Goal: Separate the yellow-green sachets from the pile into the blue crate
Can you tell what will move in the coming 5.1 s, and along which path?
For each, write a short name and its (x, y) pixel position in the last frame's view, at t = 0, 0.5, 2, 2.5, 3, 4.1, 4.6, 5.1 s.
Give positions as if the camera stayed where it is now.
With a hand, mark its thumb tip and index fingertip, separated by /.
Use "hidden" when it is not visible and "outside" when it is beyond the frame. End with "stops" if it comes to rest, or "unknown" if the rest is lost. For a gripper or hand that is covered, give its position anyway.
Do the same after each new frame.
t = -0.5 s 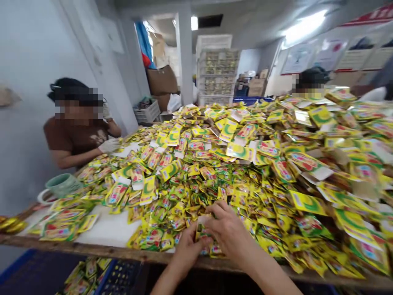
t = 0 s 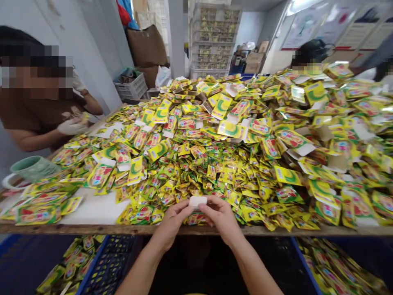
small yellow-green carton: (153, 141) (153, 141) (153, 141) (153, 143) (190, 193) (188, 205) (187, 207) (186, 212)
yellow-green sachet: hidden hidden (218, 193) (221, 189) (228, 176) (191, 198) hidden hidden
left hand: (192, 205)/(197, 202) (185, 202)/(183, 196) (122, 213)/(121, 209) (158, 155)/(155, 148) (200, 202)/(193, 191) (194, 202)/(193, 202) (192, 207)/(192, 199) (183, 200)/(184, 196)
right hand: (198, 205)/(195, 201) (188, 200)/(189, 195) (219, 196)/(221, 196) (217, 197)/(219, 194) (222, 180)/(223, 178) (199, 198)/(194, 200) (190, 202)/(189, 202) (189, 198)/(185, 197)

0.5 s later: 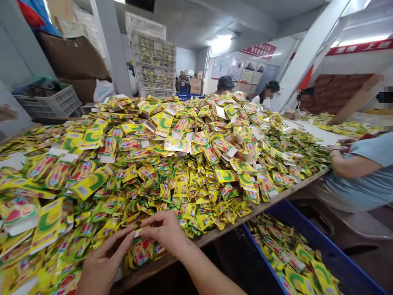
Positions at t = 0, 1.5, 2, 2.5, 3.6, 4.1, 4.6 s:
small yellow-green carton: (83, 170) (83, 170) (83, 175) (140, 225) (136, 242) (133, 246) (131, 253)
yellow-green sachet: hidden (174, 211) (177, 205) (176, 192) (139, 231) hidden hidden
left hand: (132, 240)/(132, 232) outside (92, 189)/(87, 181) (151, 231)/(143, 220) (144, 235)/(144, 234) (140, 242)/(141, 232) (127, 240)/(130, 232)
right hand: (132, 237)/(137, 228) (175, 214)/(177, 213) (173, 216)/(176, 211) (169, 198)/(171, 195) (150, 226)/(143, 232) (136, 238)/(136, 238) (133, 234)/(130, 234)

